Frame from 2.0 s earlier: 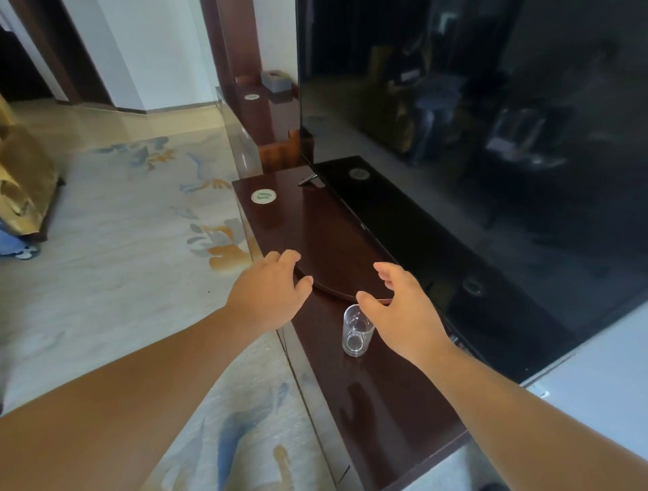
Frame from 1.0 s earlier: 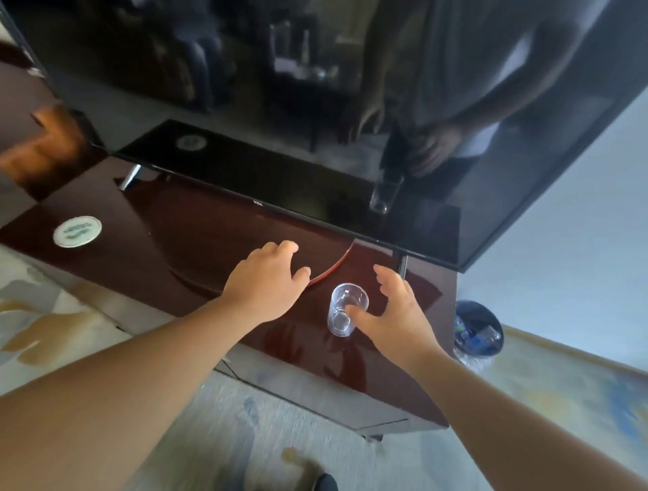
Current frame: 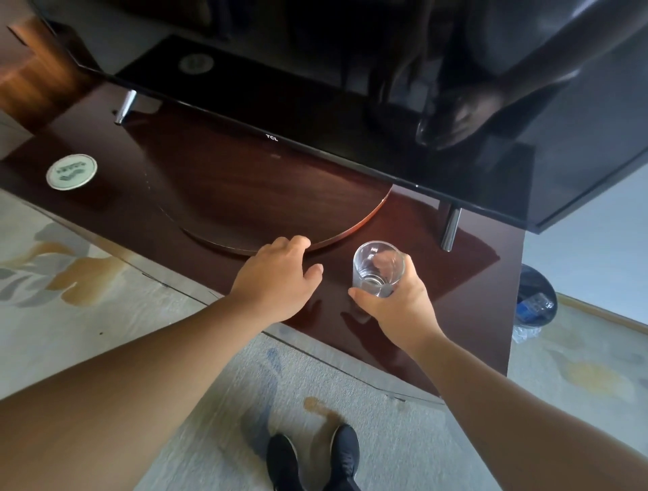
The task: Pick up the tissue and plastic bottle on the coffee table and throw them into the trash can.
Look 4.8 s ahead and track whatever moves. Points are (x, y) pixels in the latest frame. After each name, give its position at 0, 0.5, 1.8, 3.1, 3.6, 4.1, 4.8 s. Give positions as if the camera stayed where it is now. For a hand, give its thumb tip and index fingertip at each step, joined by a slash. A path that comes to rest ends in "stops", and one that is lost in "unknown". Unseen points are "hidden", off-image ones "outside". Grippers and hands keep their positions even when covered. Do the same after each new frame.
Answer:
clear drinking glass: (376, 271) (293, 187) outside (75, 115) (65, 103) outside outside
round white coaster with green logo: (71, 172) (71, 172) (71, 172) (75, 172) (58, 161) outside outside
left hand: (320, 259)/(308, 237) (190, 201)/(167, 164) outside (72, 167)/(64, 153) (47, 149)/(45, 149) outside outside
right hand: (349, 290)/(376, 258) (254, 211)/(290, 155) outside (51, 128)/(81, 108) (42, 116)/(68, 93) outside outside

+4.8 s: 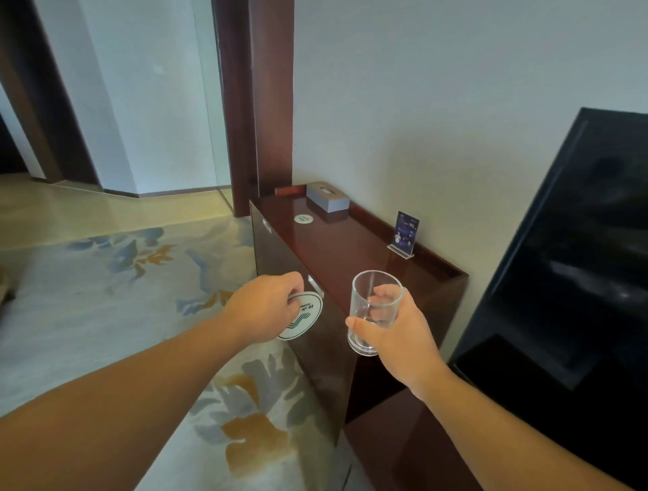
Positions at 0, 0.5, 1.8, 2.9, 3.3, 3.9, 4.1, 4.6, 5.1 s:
clear drinking glass: (373, 312) (300, 272) (303, 198) (348, 193) (358, 197) (371, 213) (374, 215) (376, 219) (378, 221)
round white coaster with green logo: (300, 315) (237, 279) (270, 197) (328, 196) (343, 202) (360, 221) (365, 225) (372, 233) (376, 238)
left hand: (297, 295)/(294, 299) (237, 262)/(235, 265) (272, 189)/(269, 190) (330, 189)/(328, 190) (345, 194)/(345, 194) (354, 214)/(358, 213) (357, 218)/(361, 219) (364, 229)/(365, 231) (366, 233)/(367, 237)
right hand: (346, 321)/(372, 289) (272, 276)/(301, 253) (288, 196)/(309, 190) (339, 191)/(355, 191) (350, 197)/(366, 198) (363, 213)/(379, 214) (366, 217)/(382, 216) (367, 220)/(384, 221) (369, 222)/(385, 222)

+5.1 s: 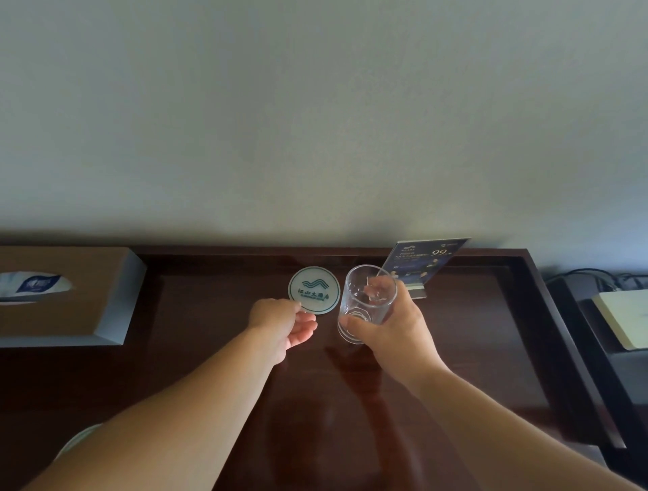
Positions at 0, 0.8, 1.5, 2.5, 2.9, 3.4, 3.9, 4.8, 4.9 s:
clear drinking glass: (366, 303) (359, 295) (339, 278) (322, 271) (323, 274) (322, 274) (317, 276) stops
left hand: (299, 308)/(301, 311) (297, 316)/(286, 277) (298, 321)/(284, 282) (298, 319)/(284, 280) (297, 319)/(284, 280) (296, 320)/(284, 281) (283, 312)/(269, 271) (229, 374)/(241, 225) (262, 480)/(282, 290)
right hand: (341, 318)/(366, 280) (334, 310)/(360, 271) (315, 293)/(341, 256) (300, 287)/(322, 248) (303, 294)/(323, 252) (306, 295)/(327, 253) (325, 315)/(357, 262) outside/(515, 296) unknown

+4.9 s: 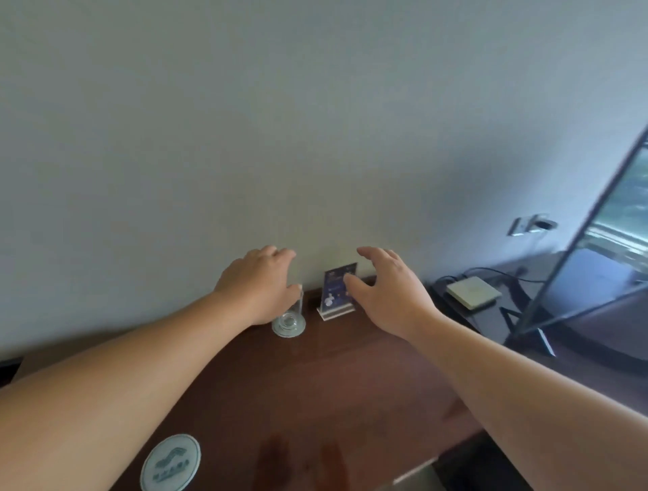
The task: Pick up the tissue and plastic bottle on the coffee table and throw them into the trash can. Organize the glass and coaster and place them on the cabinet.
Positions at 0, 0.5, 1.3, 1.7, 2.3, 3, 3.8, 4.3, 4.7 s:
left hand: (302, 278)/(294, 247) (531, 375)/(517, 332) unknown
right hand: (347, 270)/(358, 241) (613, 401)/(625, 357) unknown

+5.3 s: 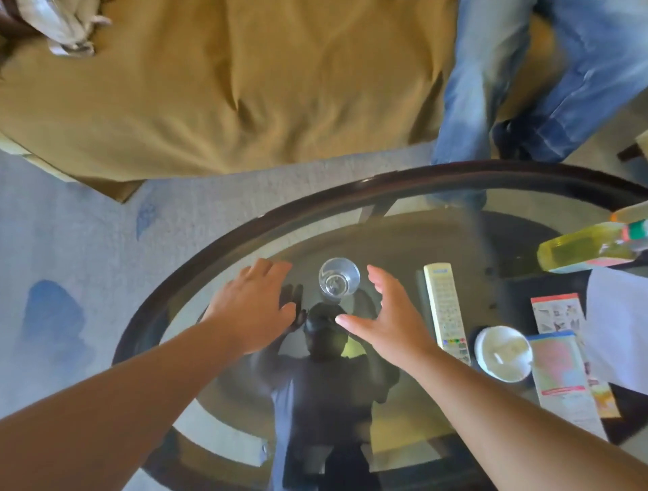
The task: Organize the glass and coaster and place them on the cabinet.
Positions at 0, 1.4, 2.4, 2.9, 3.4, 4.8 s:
clear drinking glass: (338, 278) (385, 253) hidden hidden hidden hidden
left hand: (295, 296)/(291, 255) (301, 284)/(291, 214) unknown
right hand: (337, 317)/(368, 264) (347, 290)/(380, 225) unknown

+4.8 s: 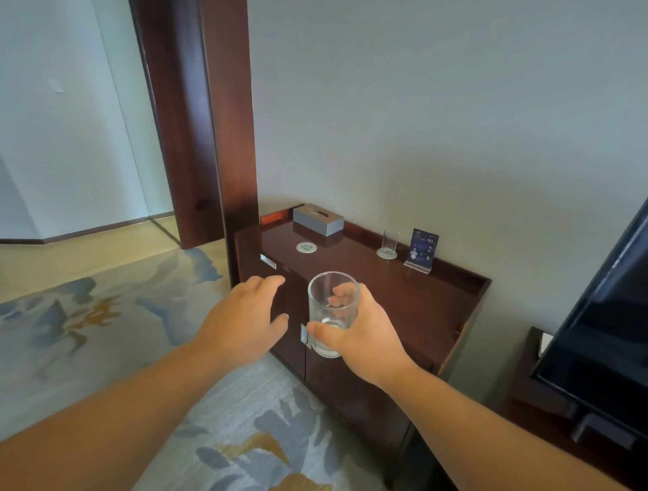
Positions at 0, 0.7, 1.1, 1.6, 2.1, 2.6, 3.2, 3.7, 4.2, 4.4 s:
clear drinking glass: (332, 313) (325, 233) (333, 218) (348, 207) (345, 208) (343, 217) (342, 226) (345, 227) (356, 220) (362, 220)
round white coaster with green logo: (307, 247) (307, 247) (307, 247) (307, 247) (307, 247) (307, 247) (306, 246) (306, 244) (325, 231) (335, 230)
left hand: (290, 307)/(284, 269) (297, 233)/(298, 215) (310, 219)/(310, 203) (326, 208)/(327, 196) (325, 214)/(328, 206) (320, 232)/(326, 225) (311, 247)/(316, 241) (307, 241)/(310, 239) (323, 228)/(331, 229) (333, 227)/(335, 227)
right hand: (307, 323)/(332, 287) (308, 234)/(327, 220) (319, 218)/(337, 209) (337, 206)/(351, 200) (335, 207)/(349, 203) (333, 217)/(347, 215) (333, 225)/(346, 224) (336, 226)/(349, 225) (347, 219)/(360, 217) (352, 219)/(365, 218)

